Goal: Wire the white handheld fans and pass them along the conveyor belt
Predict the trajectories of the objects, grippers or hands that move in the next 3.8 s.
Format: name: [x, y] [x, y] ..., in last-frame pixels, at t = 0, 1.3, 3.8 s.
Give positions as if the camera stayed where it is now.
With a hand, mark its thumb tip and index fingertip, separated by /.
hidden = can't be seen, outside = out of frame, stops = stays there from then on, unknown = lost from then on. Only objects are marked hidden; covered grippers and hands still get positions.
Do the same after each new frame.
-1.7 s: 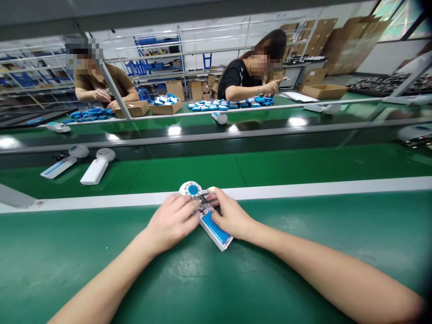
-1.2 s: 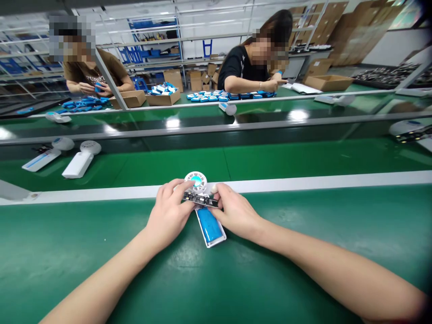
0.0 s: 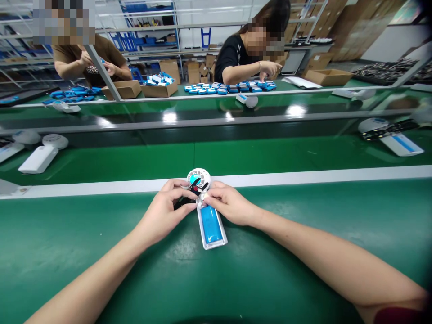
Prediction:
white handheld fan with blue battery: [207, 209] [208, 208] [109, 148]
white handheld fan with blue battery: [392, 138] [392, 138] [281, 139]
left hand: [195, 202]/[199, 198] [191, 198]/[200, 186] [207, 188]/[205, 159]
right hand: [205, 200]/[202, 208] [205, 197]/[203, 205] [266, 165]/[274, 149]

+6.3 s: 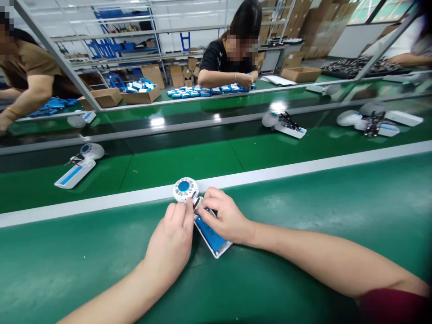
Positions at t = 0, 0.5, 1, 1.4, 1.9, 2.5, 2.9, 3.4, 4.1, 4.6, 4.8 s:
white handheld fan with blue battery: [202, 217] [207, 221] [37, 174] stops
white handheld fan with blue battery: [283, 124] [283, 124] [270, 122] [231, 149] [197, 211] [192, 216] [186, 216] [195, 220] [201, 216] [202, 217] [202, 222]
left hand: [186, 218]/[193, 198] [188, 227]/[196, 208] unknown
right hand: [199, 208]/[207, 219] [202, 215]/[209, 227] [266, 133]/[278, 120] [240, 162]/[234, 158] [211, 221]/[207, 209] [210, 234]/[209, 219] [191, 211]/[189, 216] [197, 204]/[202, 214] [198, 204]/[201, 214] [198, 207]/[200, 218] [200, 209]/[205, 221]

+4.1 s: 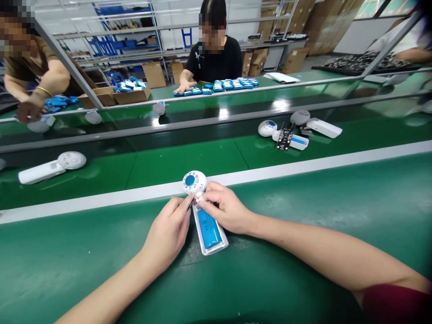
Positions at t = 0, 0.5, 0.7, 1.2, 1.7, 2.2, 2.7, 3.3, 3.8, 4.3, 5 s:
white handheld fan with blue battery: [205, 212] [205, 213] [205, 218] outside stops
white handheld fan with blue battery: [283, 136] [283, 136] [283, 136] [259, 136] [213, 173] [204, 206] [199, 205] [200, 206] [203, 211] [205, 219] [94, 156]
white handheld fan with blue battery: [317, 124] [317, 124] [317, 124] [317, 124] [317, 124] [317, 124] [317, 124] [317, 124] [317, 124] [317, 124] [206, 141]
left hand: [190, 212]/[197, 194] [189, 214]/[198, 194] [191, 222]/[200, 200] [130, 174]/[126, 150] [205, 213]/[190, 176] [183, 202]/[195, 197] [194, 212]/[195, 208] [184, 201]/[188, 180] [187, 210]/[195, 192] [186, 227]/[197, 207] [163, 182]/[154, 165]
right hand: [200, 202]/[203, 212] [201, 204]/[202, 215] [202, 206]/[207, 218] [244, 151]/[248, 135] [222, 189]/[223, 176] [209, 200]/[206, 204] [198, 202]/[197, 206] [198, 198]/[197, 205] [200, 200]/[208, 211] [201, 210]/[206, 221] [207, 148]/[209, 145]

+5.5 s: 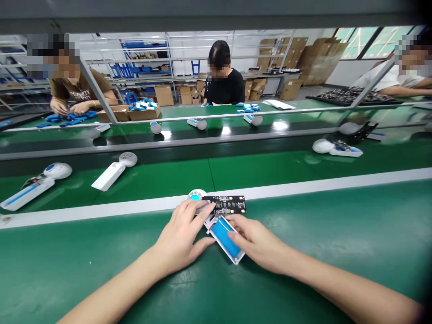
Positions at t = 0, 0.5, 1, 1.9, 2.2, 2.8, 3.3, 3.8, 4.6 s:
white handheld fan with blue battery: [217, 227] [211, 222] [221, 237] [215, 231] [213, 231] [211, 231] [215, 236] [215, 240] [215, 240]
left hand: [212, 239]/[215, 205] [201, 220]/[194, 226] [198, 236]/[212, 220] [201, 237]/[198, 238] [199, 235]/[202, 230] [201, 231]/[203, 234] [196, 229]/[204, 213] [202, 237]/[211, 217] [194, 232]/[206, 213]
right hand: [227, 229]/[224, 228] [221, 237]/[202, 232] [221, 229]/[211, 217] [217, 232]/[211, 227] [215, 233]/[208, 230] [209, 231]/[210, 236] [210, 226]/[214, 234] [211, 231]/[217, 242] [211, 223]/[217, 230]

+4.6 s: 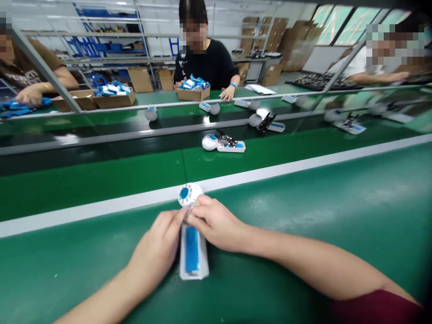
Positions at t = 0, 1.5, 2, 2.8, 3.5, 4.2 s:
white handheld fan with blue battery: [192, 231] [9, 181] stops
white handheld fan with blue battery: [223, 143] [193, 212] [186, 216] [182, 220] [139, 174] [11, 182]
white handheld fan with blue battery: [267, 123] [267, 123] [267, 123] [267, 123] [267, 123] [186, 192]
left hand: [175, 224]/[186, 203] [185, 226]/[185, 217] [182, 214]/[185, 214] [173, 216]/[184, 198] [119, 182]/[134, 167] [186, 208]/[175, 177]
right hand: [192, 214]/[198, 220] [207, 250]/[206, 235] [189, 218]/[185, 215] [185, 208]/[184, 216] [200, 162]/[202, 148] [205, 205]/[207, 189]

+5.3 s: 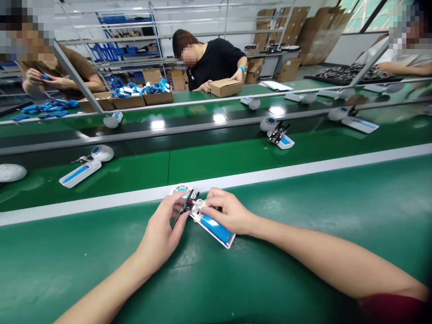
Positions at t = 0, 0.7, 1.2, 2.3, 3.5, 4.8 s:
white handheld fan with blue battery: [205, 217] [201, 220] [204, 224] [142, 166] stops
white handheld fan with blue battery: [277, 133] [277, 133] [277, 133] [230, 137] [194, 206] [202, 219]
left hand: [186, 214]/[191, 196] [191, 212]/[199, 200] [193, 217]/[201, 203] [157, 185]/[155, 167] [181, 214]/[189, 209] [188, 218]/[196, 203]
right hand: [203, 209]/[208, 219] [200, 208]/[209, 220] [203, 212]/[210, 223] [226, 151]/[234, 139] [198, 211]/[192, 206] [199, 210]/[203, 218]

